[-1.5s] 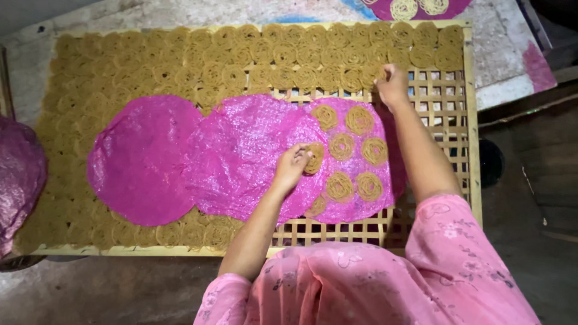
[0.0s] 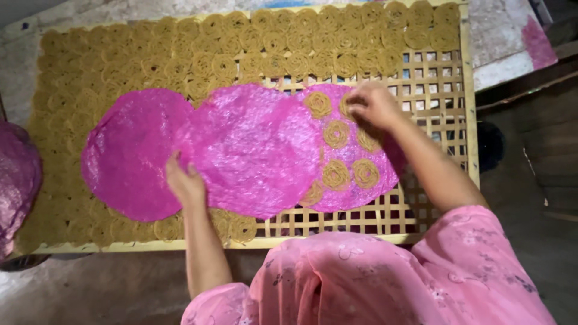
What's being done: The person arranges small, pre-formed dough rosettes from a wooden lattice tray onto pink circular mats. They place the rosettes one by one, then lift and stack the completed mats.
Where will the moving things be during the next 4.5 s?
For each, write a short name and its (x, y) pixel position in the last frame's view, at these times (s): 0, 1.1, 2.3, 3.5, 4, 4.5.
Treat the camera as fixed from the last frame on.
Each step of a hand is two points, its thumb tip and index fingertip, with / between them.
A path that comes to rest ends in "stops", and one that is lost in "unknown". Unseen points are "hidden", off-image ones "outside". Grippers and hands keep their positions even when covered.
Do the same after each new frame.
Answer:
round pink plastic mat: (250, 150) (194, 155) (194, 155) (194, 155) (194, 155) hidden
round pink plastic mat: (345, 149) (345, 149) (345, 149) (311, 152) (303, 157) (184, 156)
dough rosette: (350, 106) (410, 65) (429, 59) hidden hidden hidden
dough rosette: (368, 138) (368, 138) (370, 125) hidden hidden hidden
dough rosette: hidden (280, 126) (280, 126) (280, 126) (292, 112) (293, 76)
left hand: (188, 166)/(175, 152) (311, 102)/(299, 89) (376, 136)/(371, 128) (264, 153)/(257, 143) (270, 146)/(265, 143) (140, 161)/(108, 160)
right hand: (351, 111)/(351, 100) (402, 61)/(413, 50) (385, 120)/(377, 125) (347, 87)/(349, 75) (301, 106)/(301, 107) (301, 71)/(303, 60)

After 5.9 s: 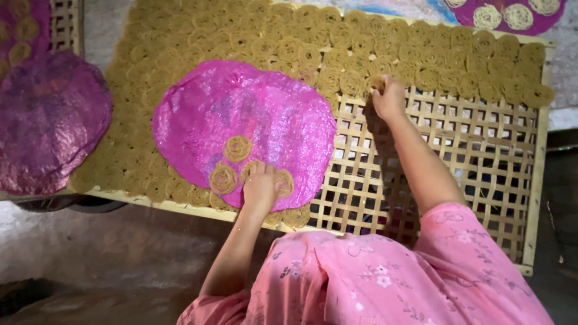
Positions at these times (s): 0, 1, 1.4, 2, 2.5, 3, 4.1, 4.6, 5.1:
round pink plastic mat: (266, 143) (266, 143) (266, 143) (266, 143) (266, 143) (266, 143) (266, 143) (266, 143) (279, 133)
dough rosette: (251, 172) (399, 88) hidden hidden hidden hidden hidden hidden hidden
dough rosette: (237, 148) (242, 139) (235, 155) (410, 87) hidden hidden hidden hidden hidden
dough rosette: (223, 179) hidden hidden hidden (228, 149) (318, 149) hidden hidden hidden
dough rosette: (282, 183) (282, 183) (282, 183) (282, 183) (282, 183) (282, 183) (389, 134) (492, 108) hidden
left hand: (279, 184)/(273, 168) (238, 142)/(227, 131) (271, 127)/(268, 122) (241, 153)/(232, 131) (240, 146)/(234, 147) (282, 166)/(270, 155) (344, 134)/(341, 130) (294, 137)/(291, 129) (234, 137)/(209, 126)
right hand: (373, 90)/(380, 79) (395, 84)/(401, 74) (352, 105)/(350, 101) (416, 92)/(420, 77) (379, 102)/(386, 82) (325, 144)/(319, 138) (366, 133)/(357, 127) (470, 106)/(474, 99) (458, 105)/(477, 90)

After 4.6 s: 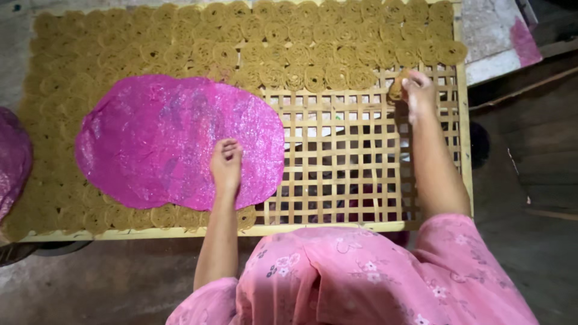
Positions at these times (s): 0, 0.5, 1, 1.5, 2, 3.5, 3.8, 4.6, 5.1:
round pink plastic mat: (133, 141) (133, 141) (137, 168) (165, 157) (174, 164) outside (268, 129) stops
round pink plastic mat: hidden hidden (210, 150) (212, 141) (213, 151) (90, 191) hidden hidden hidden
round pink plastic mat: (219, 144) (215, 149) (199, 165) (179, 155) (181, 163) outside (268, 129) stops
left hand: (240, 148)/(236, 141) (184, 160)/(154, 155) (166, 161)/(148, 150) (155, 142)/(130, 123) (163, 127)/(153, 115) (70, 221)/(27, 223) (72, 218)/(33, 219) outside outside
right hand: (404, 82)/(407, 74) (391, 83)/(404, 66) (291, 129)/(287, 119) (271, 137)/(269, 129) (292, 133)/(293, 124) (102, 146)/(99, 138) (13, 144)/(3, 137) outside (51, 94)/(57, 74)

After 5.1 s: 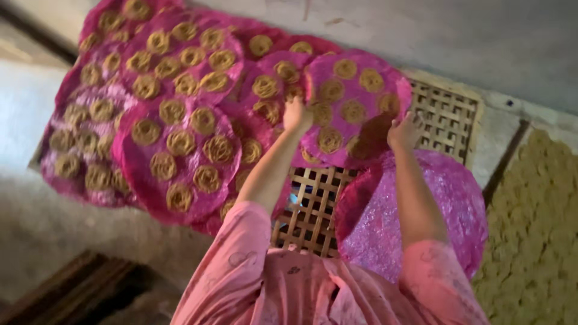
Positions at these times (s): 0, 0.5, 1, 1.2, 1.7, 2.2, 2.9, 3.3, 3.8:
pink mat with rosettes: (354, 107) (389, 125) (344, 119) stops
pink mat with rosettes: (179, 159) (179, 159) (228, 158) (219, 159) (152, 121) (164, 84) (172, 56) (295, 228) outside
left hand: (306, 107)/(299, 100) (321, 97)/(322, 89) (167, 172)/(166, 168) (159, 169)/(153, 161) (51, 94)/(60, 85) (101, 75)/(85, 66) (122, 8)/outside (286, 162)/(302, 145) (445, 295)/(457, 287)
right hand: (395, 119)/(412, 110) (445, 87)/(443, 75) (271, 160)/(280, 154) (262, 156)/(277, 144) (182, 75)/(186, 73) (201, 68)/(213, 66) (243, 72)/(267, 66) (359, 286)/(370, 274) outside

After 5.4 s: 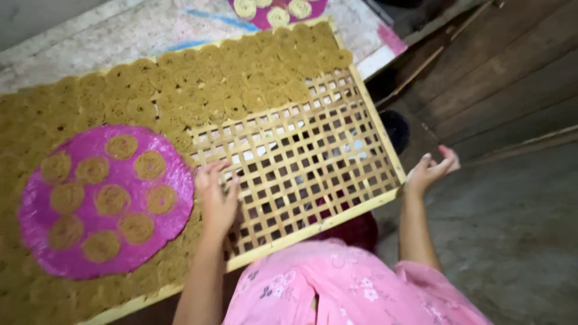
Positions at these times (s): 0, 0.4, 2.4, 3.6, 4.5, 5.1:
dough rosette: (150, 165) (150, 165) (150, 165) (249, 157) hidden hidden
dough rosette: (120, 146) (120, 146) (120, 146) (120, 146) (158, 172) (229, 182)
left hand: (237, 181)/(228, 164) (290, 164)/(283, 151) (339, 201)/(330, 178) (238, 175)/(222, 163) (177, 167)/(173, 162) (194, 219)/(180, 211)
right hand: (426, 156)/(442, 147) (436, 95)/(442, 86) (457, 54)/(471, 43) (255, 155)/(251, 158) (235, 154)/(235, 145) (243, 172)/(238, 163)

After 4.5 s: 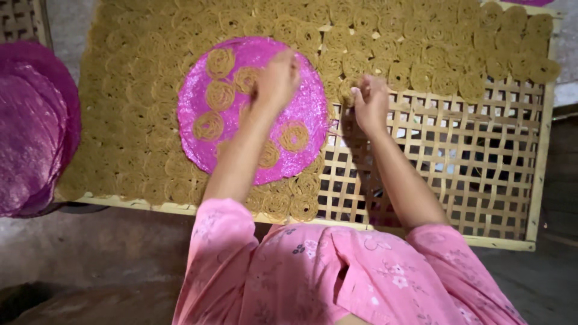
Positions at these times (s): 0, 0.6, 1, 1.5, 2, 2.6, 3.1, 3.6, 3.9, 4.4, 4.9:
dough rosette: (284, 68) (339, 112) (341, 109) (341, 109) (341, 109) (341, 109) hidden hidden hidden hidden hidden
dough rosette: (294, 136) (294, 136) (290, 128) (333, 133) (334, 130) (335, 126) hidden hidden hidden hidden hidden
dough rosette: (247, 114) (247, 114) (247, 114) (247, 114) (301, 123) (330, 144) hidden hidden hidden hidden hidden
dough rosette: (266, 153) (266, 153) (266, 153) (266, 153) (266, 153) (261, 138) (316, 168) (319, 172) hidden hidden hidden
dough rosette: (226, 151) (226, 151) (226, 151) (226, 151) (226, 151) (226, 151) (226, 151) (223, 136) (313, 174) (320, 183) (327, 185)
left hand: (298, 73)/(297, 67) (285, 129)/(277, 116) (301, 139)/(298, 130) (250, 114)/(234, 95) (303, 138)/(301, 124) (252, 135)/(250, 127) (255, 140)/(244, 122) (233, 135)/(226, 134) (310, 192)/(301, 174) (278, 144)/(274, 135) (245, 65)/(231, 42)
right hand: (354, 90)/(357, 81) (347, 112)/(349, 101) (328, 131)/(322, 129) (338, 135)/(340, 123) (338, 128)/(328, 126) (330, 147)/(333, 132) (321, 169)/(315, 159) (325, 169)/(328, 152) (325, 172)/(318, 167) (318, 188)/(319, 166) (329, 168)/(327, 155)

